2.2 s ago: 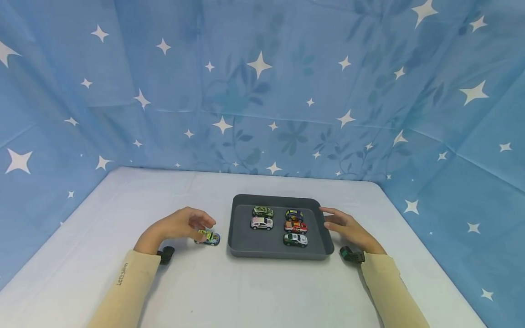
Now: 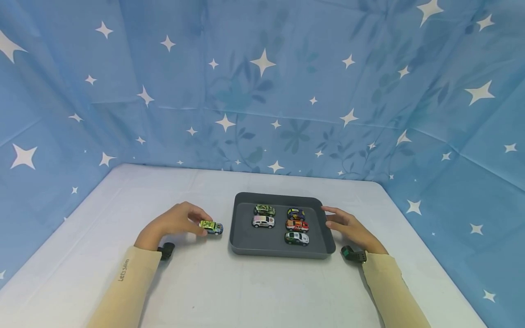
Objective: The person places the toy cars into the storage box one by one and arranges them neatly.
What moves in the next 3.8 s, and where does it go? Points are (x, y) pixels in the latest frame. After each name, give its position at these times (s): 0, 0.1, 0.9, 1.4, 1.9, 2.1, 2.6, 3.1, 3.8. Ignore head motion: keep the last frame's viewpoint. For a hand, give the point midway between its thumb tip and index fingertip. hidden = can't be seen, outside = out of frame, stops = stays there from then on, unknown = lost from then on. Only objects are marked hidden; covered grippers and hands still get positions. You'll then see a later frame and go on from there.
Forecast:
lime green and blue toy car: (211, 228) (211, 226) (223, 219) (233, 222) (240, 226) (244, 227) (255, 230) (261, 233) (264, 234)
left hand: (212, 231) (213, 229) (225, 222) (236, 224) (243, 227) (246, 229) (256, 232) (263, 234) (268, 235)

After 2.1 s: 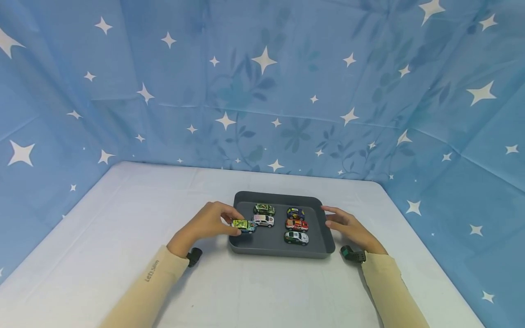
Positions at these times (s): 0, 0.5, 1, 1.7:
lime green and blue toy car: (244, 226) (254, 229) (260, 232) (263, 233)
left hand: (246, 228) (256, 231) (263, 234) (267, 235)

